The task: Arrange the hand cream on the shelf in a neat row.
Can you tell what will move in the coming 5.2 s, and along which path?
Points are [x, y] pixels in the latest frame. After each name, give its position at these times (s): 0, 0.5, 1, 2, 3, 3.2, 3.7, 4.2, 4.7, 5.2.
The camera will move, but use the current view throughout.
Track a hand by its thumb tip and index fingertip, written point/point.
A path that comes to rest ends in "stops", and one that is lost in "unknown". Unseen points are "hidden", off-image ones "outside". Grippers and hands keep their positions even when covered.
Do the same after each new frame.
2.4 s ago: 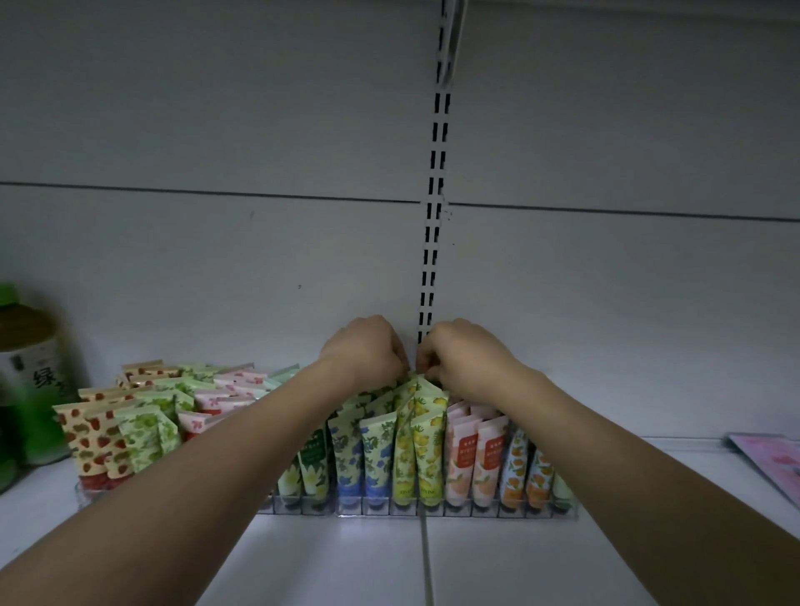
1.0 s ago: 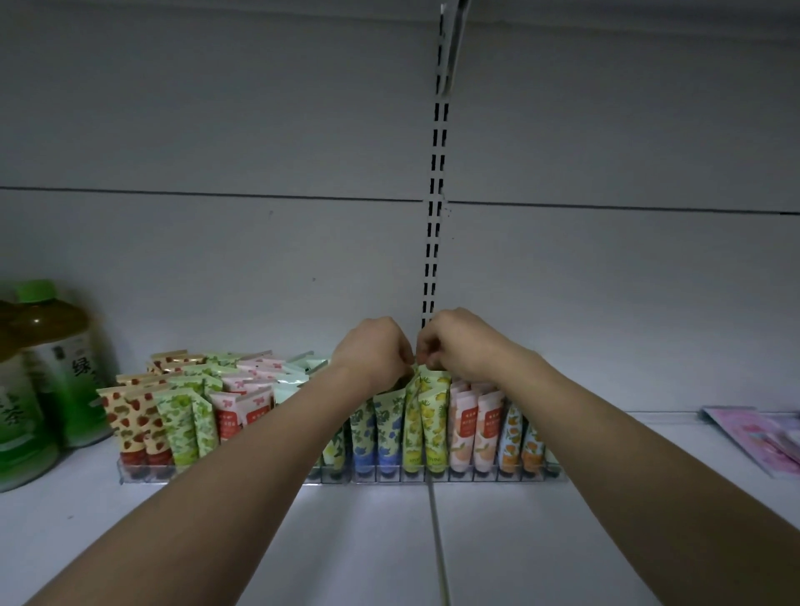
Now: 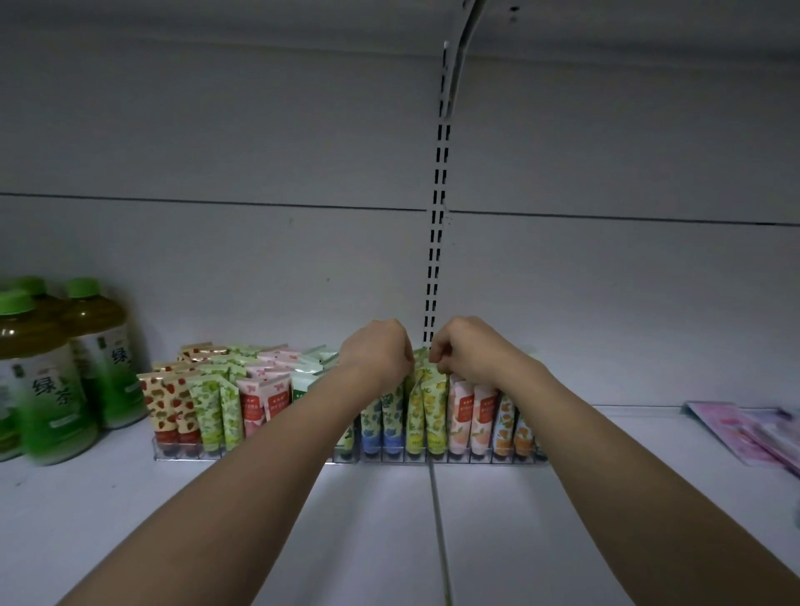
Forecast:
left hand: [406, 356]/[410, 356] [409, 350]/[416, 351] [407, 352]/[417, 356] [410, 375]/[411, 373] [355, 324]/[360, 319] [358, 331]/[364, 326] [373, 346]/[377, 347] [373, 343]/[378, 346] [371, 352]/[375, 358] [370, 357]/[372, 360]
right hand: [442, 365]/[432, 362] [439, 364]/[429, 363] [436, 366]/[429, 363] [442, 381]/[434, 383] [431, 319]/[426, 315] [409, 322]/[401, 319] [400, 346]/[394, 349] [390, 346]/[387, 342] [393, 358]/[386, 354] [399, 356]/[393, 356]

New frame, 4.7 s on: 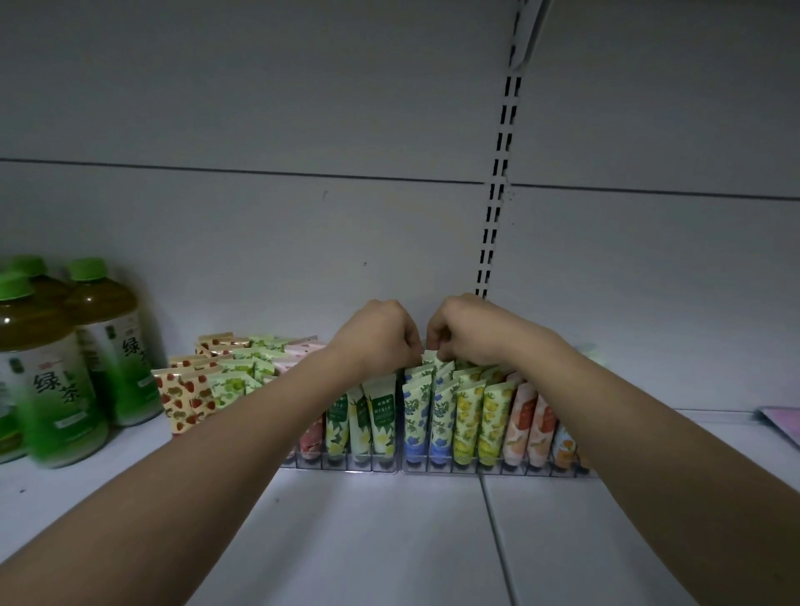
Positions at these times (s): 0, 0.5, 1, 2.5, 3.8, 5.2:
left hand: [414, 347]/[419, 354] [413, 352]/[415, 356] [412, 350]/[418, 354] [414, 366]/[419, 362] [413, 375]/[413, 373] [361, 343]/[358, 341]
right hand: [438, 354]/[430, 349] [446, 352]/[438, 351] [437, 354]/[431, 352] [438, 364]/[435, 365] [442, 384]/[439, 383] [378, 332]/[364, 339]

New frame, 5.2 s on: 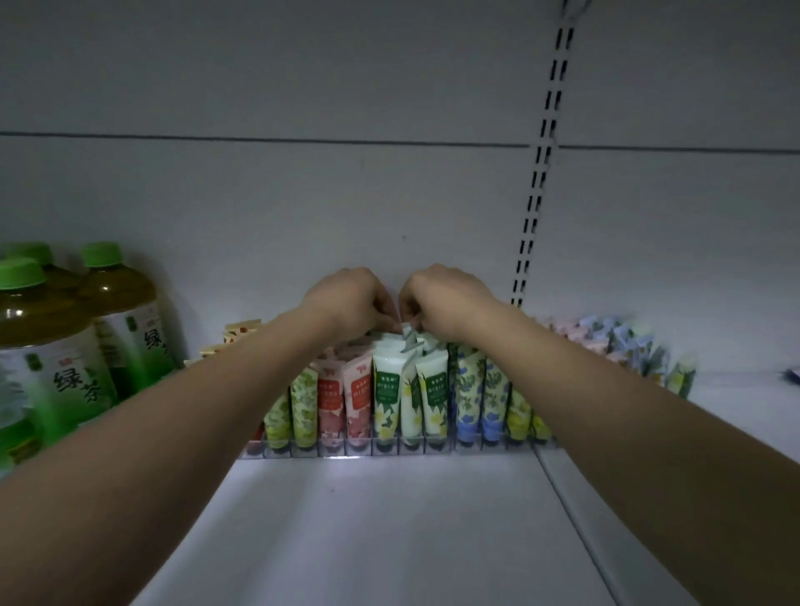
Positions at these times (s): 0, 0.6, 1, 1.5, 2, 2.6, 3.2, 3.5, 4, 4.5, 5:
left hand: [402, 324]/[397, 322] [396, 315]/[384, 313] [383, 326]/[399, 320] [405, 336]/[401, 317] [404, 329]/[403, 316] [390, 334]/[390, 330] [402, 334]/[406, 328] [400, 330]/[404, 330] [392, 322]/[403, 318] [408, 335]/[402, 325] [397, 322]/[398, 319]
right hand: [420, 312]/[406, 319] [430, 311]/[411, 318] [419, 317]/[405, 315] [418, 318]/[407, 311] [424, 319]/[410, 310] [416, 328]/[411, 333] [417, 335]/[424, 340] [434, 331]/[424, 335] [431, 326]/[416, 325] [424, 333]/[411, 329] [421, 321]/[414, 317]

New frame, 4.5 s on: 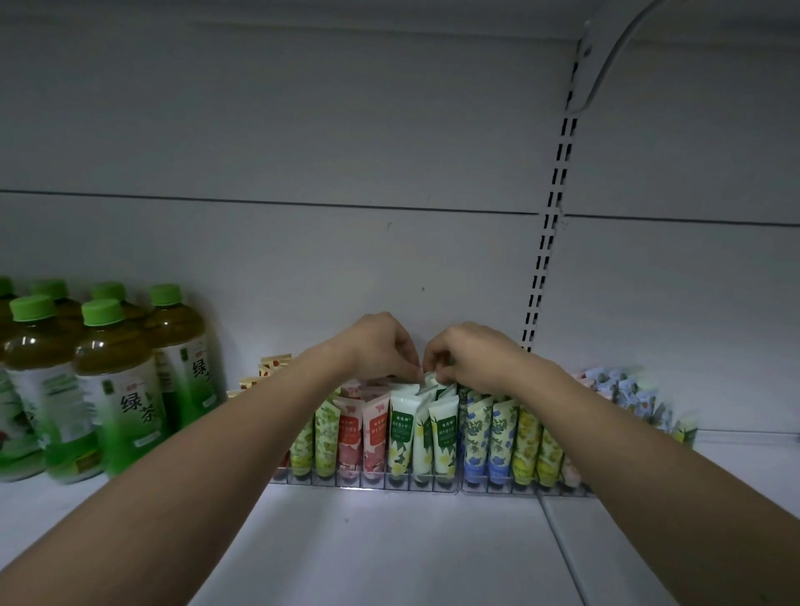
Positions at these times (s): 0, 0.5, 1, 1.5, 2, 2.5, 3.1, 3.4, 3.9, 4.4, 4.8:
left hand: [422, 376]/[416, 366] [413, 364]/[413, 361] [404, 381]/[409, 379] [420, 387]/[423, 382] [418, 386]/[417, 384] [413, 387]/[417, 383] [415, 387]/[417, 377] [410, 390]/[419, 392] [408, 392]/[411, 389] [416, 399]/[415, 399] [420, 397]/[421, 391]
right hand: [437, 374]/[425, 370] [434, 365]/[428, 361] [424, 389]/[424, 389] [430, 386]/[431, 388] [445, 388]/[439, 389] [443, 385]/[440, 385] [440, 386]/[435, 385] [419, 406]/[419, 399] [425, 401]/[421, 404] [422, 396]/[424, 404] [439, 401]/[441, 387]

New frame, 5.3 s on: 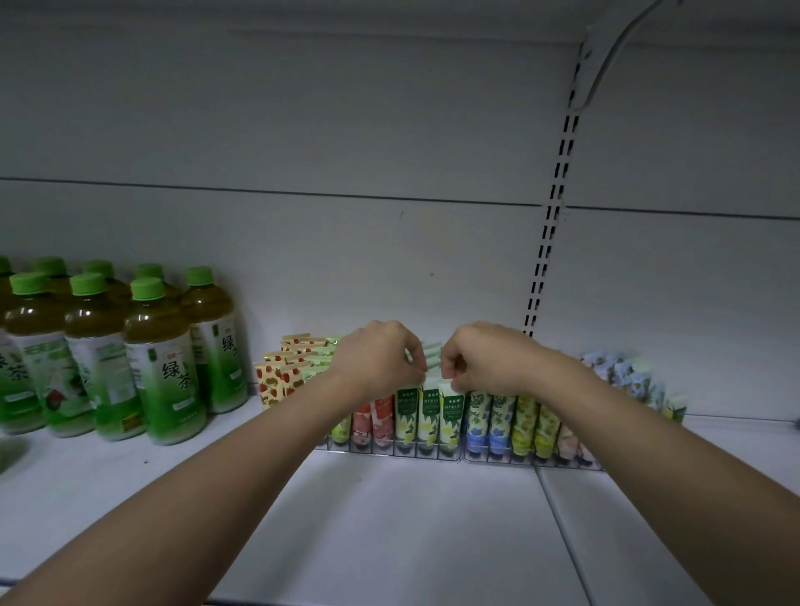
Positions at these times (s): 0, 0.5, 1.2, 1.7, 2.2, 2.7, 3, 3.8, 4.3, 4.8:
left hand: [425, 372]/[423, 366] [427, 373]/[427, 363] [364, 376]/[360, 359] [347, 326]/[357, 320] [368, 337]/[381, 336] [363, 331]/[381, 334] [368, 328]/[377, 329] [368, 342]/[374, 340] [366, 345]/[373, 347] [371, 355]/[371, 357]
right hand: [451, 384]/[444, 378] [449, 380]/[444, 375] [413, 367]/[410, 364] [399, 332]/[396, 329] [396, 344]/[387, 339] [395, 337]/[384, 339] [392, 329]/[389, 331] [394, 347]/[380, 346] [391, 345]/[380, 342] [385, 363]/[383, 362]

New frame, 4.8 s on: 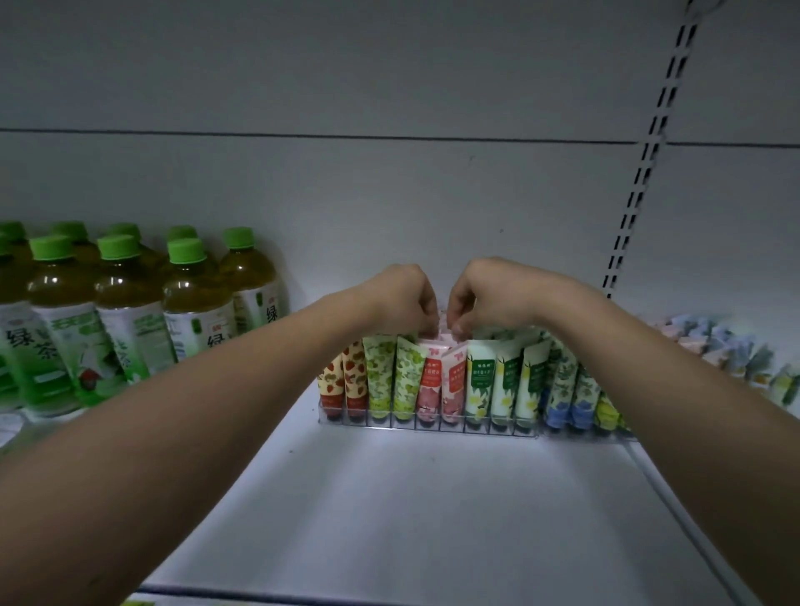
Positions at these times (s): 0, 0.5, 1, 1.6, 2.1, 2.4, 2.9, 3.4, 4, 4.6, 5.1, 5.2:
left hand: [437, 323]/[437, 325] [438, 317]/[439, 323] [437, 314]/[443, 312] [430, 336]/[435, 338] [425, 335]/[428, 335] [403, 294]/[409, 290] [362, 293]/[376, 289] [384, 297]/[388, 298] [386, 297]/[390, 301] [385, 305]/[388, 310] [385, 303]/[392, 293] [381, 311]/[385, 298]
right hand: [456, 330]/[453, 330] [457, 330]/[453, 327] [452, 321]/[449, 315] [449, 354]/[452, 352] [444, 349]/[441, 342] [447, 311]/[438, 310] [409, 289]/[400, 284] [416, 313]/[409, 302] [407, 310]/[404, 304] [411, 313]/[400, 314] [412, 290]/[406, 286] [399, 316]/[400, 311]

